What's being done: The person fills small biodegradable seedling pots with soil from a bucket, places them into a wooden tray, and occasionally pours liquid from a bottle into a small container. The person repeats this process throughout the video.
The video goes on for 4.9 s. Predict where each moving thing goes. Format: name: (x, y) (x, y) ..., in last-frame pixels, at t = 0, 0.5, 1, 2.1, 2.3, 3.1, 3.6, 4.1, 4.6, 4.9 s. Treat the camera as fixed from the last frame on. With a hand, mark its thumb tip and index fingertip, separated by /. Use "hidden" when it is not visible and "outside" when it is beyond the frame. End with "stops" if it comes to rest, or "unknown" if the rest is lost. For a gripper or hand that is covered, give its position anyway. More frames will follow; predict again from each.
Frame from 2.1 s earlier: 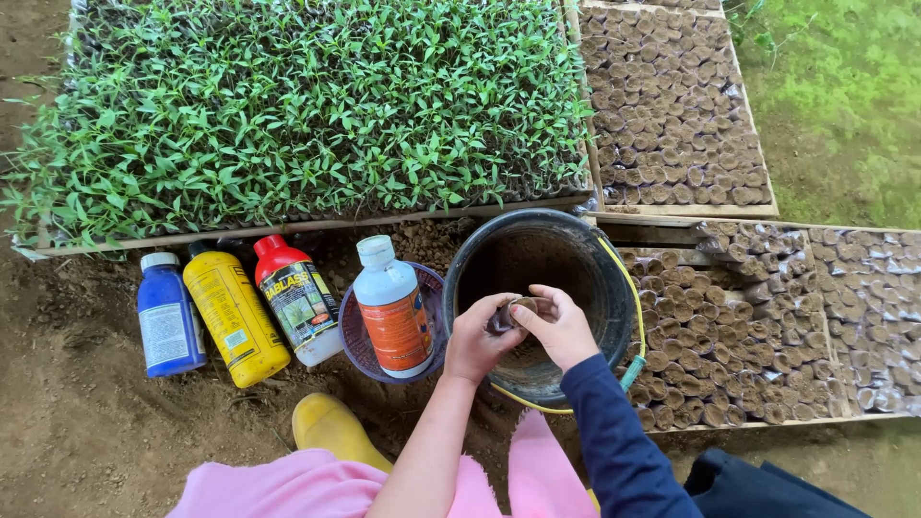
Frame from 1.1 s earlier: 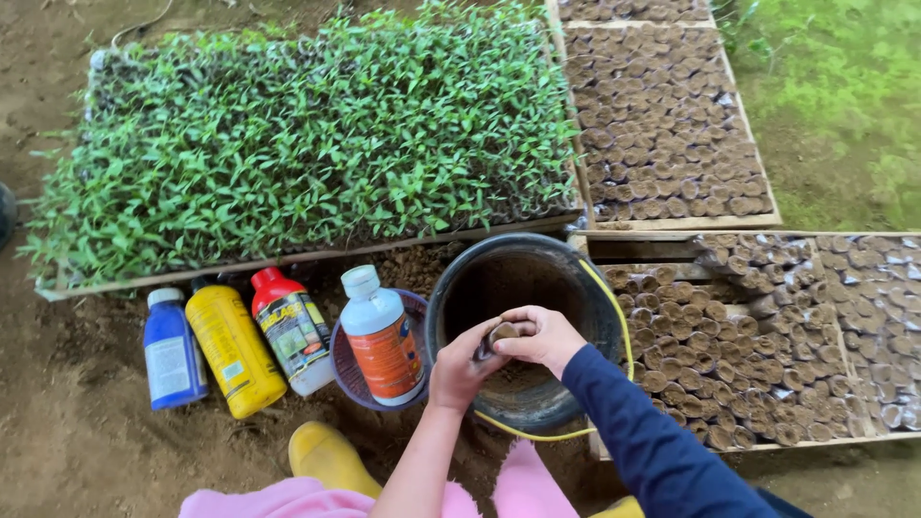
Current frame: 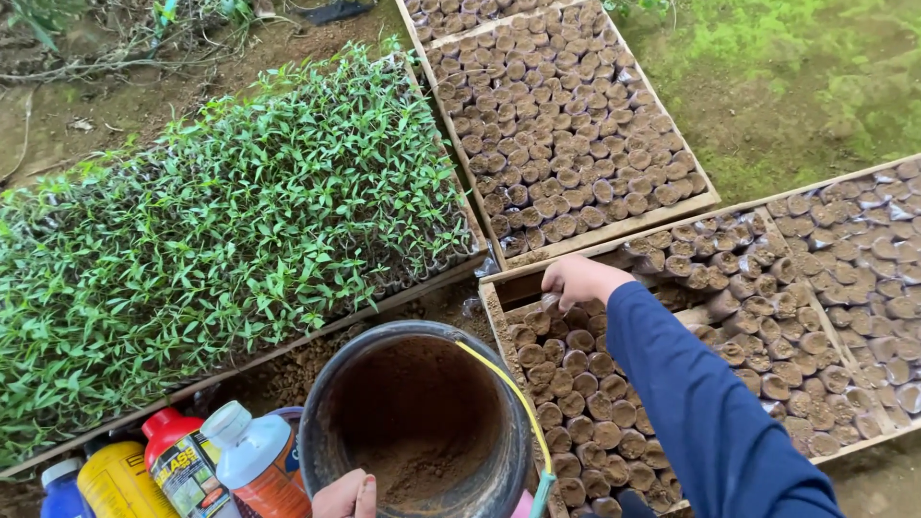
small soil-filled plastic seedling pot: hidden hidden hidden (403, 448) (406, 453) (385, 453) (403, 448) stops
left hand: (371, 467)/(354, 513) (372, 472)/(354, 512) (372, 473)/(371, 501) (396, 473)/(388, 441) (373, 469)/(374, 441) (375, 448)/(386, 440) (394, 455)/(401, 434) (398, 460)/(400, 435) (399, 461)/(401, 436) (390, 460)/(396, 437)
right hand: (565, 309)/(545, 289) (559, 302)/(545, 287) (551, 292)/(549, 282) (421, 445)/(424, 437) (424, 452)/(425, 442) (418, 461)/(420, 446) (419, 460)/(419, 435) (415, 446)/(411, 424) (419, 443)/(414, 411) (462, 422)/(480, 401)

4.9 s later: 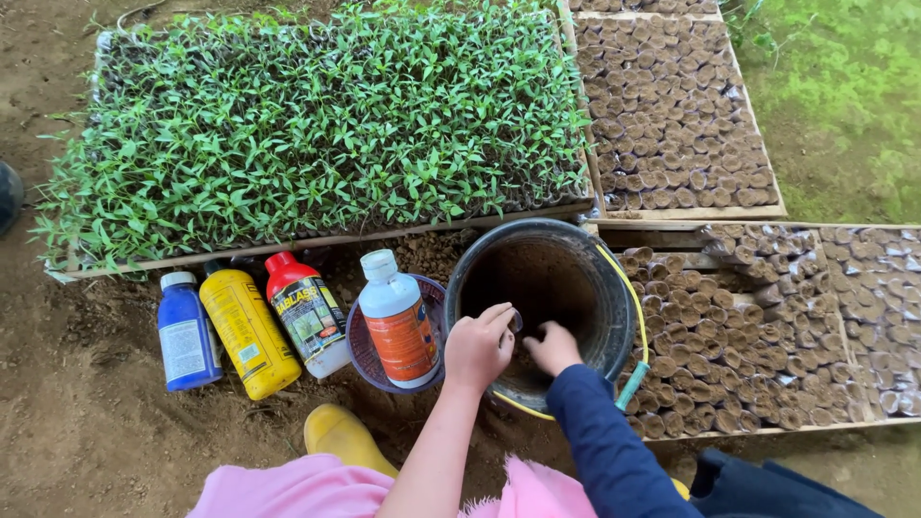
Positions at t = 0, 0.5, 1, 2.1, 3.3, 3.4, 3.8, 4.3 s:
left hand: (504, 329)/(513, 312) (504, 327)/(513, 311) (506, 330)/(515, 312) (503, 329)/(514, 310) (510, 334)/(514, 289) (519, 342)/(517, 281) (524, 332)/(527, 317) (521, 335)/(521, 308)
right hand: (525, 337)/(539, 327) (520, 348)/(515, 336) (515, 332)/(512, 309) (526, 339)/(520, 324) (539, 321)/(542, 320) (542, 322)/(548, 321) (557, 302)/(557, 297) (522, 370)/(520, 368)

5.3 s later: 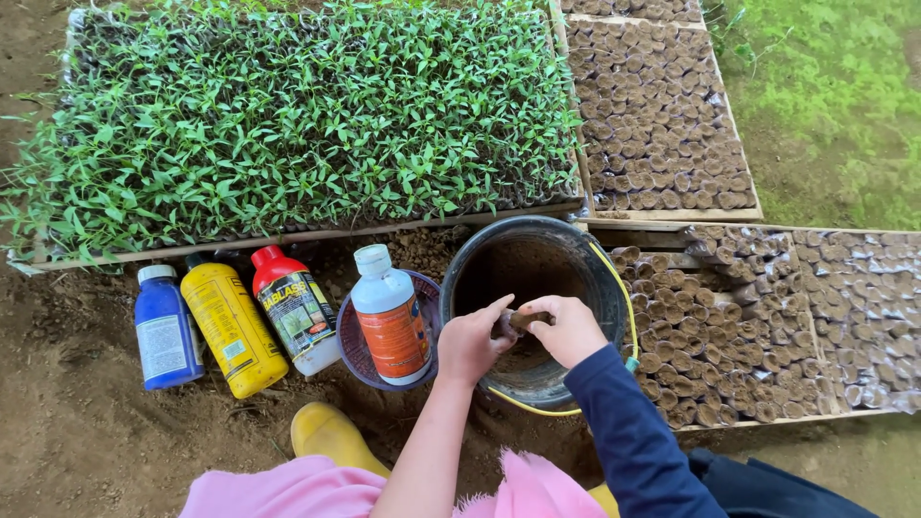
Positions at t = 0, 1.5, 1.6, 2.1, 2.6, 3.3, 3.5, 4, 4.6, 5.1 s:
left hand: (504, 323)/(510, 298) (513, 335)/(512, 304) (512, 335)/(511, 304) (510, 336)/(508, 301) (511, 331)/(509, 297) (512, 324)/(511, 295) (507, 325)/(511, 299) (515, 334)/(509, 306) stops
right hand: (528, 324)/(519, 308) (540, 312)/(549, 299) (530, 339)/(546, 323) (514, 355)/(513, 344) (534, 323)/(522, 302) (502, 320)/(516, 308) (493, 321)/(511, 308) (514, 313)/(527, 301) (510, 374)/(528, 356) (530, 345)/(523, 333)

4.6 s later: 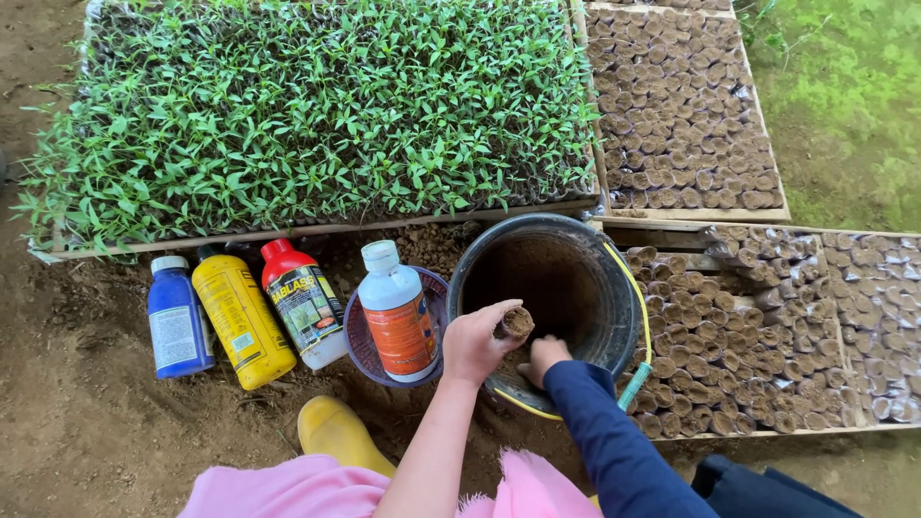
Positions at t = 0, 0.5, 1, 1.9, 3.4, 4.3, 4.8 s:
small soil-filled plastic seedling pot: (515, 324) (517, 322) (517, 325) (518, 320) (515, 328) (672, 280) (702, 231)
left hand: (524, 336)/(518, 305) (529, 334)/(523, 301) (529, 329)/(522, 306) (526, 335)/(521, 298) (524, 329)/(522, 305) (515, 330)/(501, 331) (500, 313)/(481, 341)
right hand: (520, 371)/(539, 353) (541, 344)/(534, 331) (525, 320)/(509, 303) (535, 367)/(544, 356) (509, 311)/(520, 304) (633, 298)/(614, 277) (671, 245)/(669, 231)

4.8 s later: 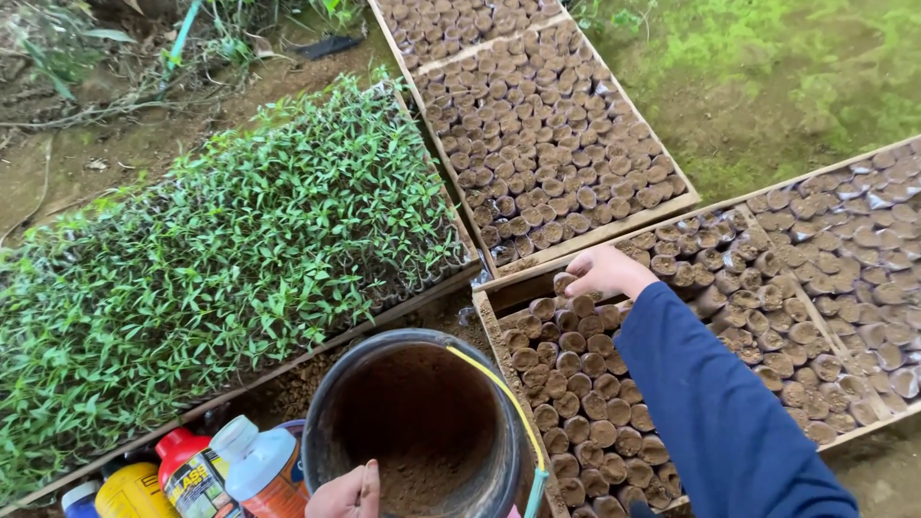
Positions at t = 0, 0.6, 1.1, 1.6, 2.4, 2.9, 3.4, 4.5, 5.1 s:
small soil-filled plastic seedling pot: (568, 286) (560, 296) (546, 301) stops
white bottle with orange label: (266, 475) (266, 475) (266, 475) (266, 475) (266, 475) (266, 475) (295, 473) outside (298, 472)
right hand: (566, 294)/(567, 274) (559, 309)/(553, 298) (559, 289)/(549, 285) (566, 281)/(554, 277) outside outside outside outside outside/(248, 493)

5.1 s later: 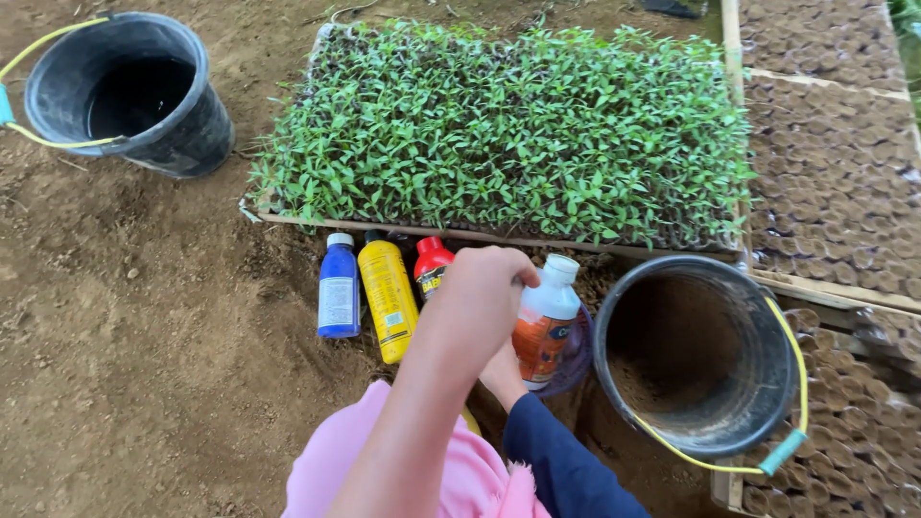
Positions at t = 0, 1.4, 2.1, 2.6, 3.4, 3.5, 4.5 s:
small clear plastic seedling pot: hidden (697, 342) (686, 324) (642, 321) (638, 333) stops
left hand: (510, 276)/(534, 285) (682, 339)/(688, 332) (681, 308)/(688, 303) (626, 312)/(628, 318) (622, 329)/(619, 330) (623, 331)/(620, 330) (630, 329)/(632, 331)
right hand: (472, 343)/(479, 316) (721, 348)/(727, 346) (693, 341)/(697, 337) (595, 364)/(615, 352) (649, 337)/(645, 316) (647, 338)/(642, 317) (587, 374)/(594, 368)

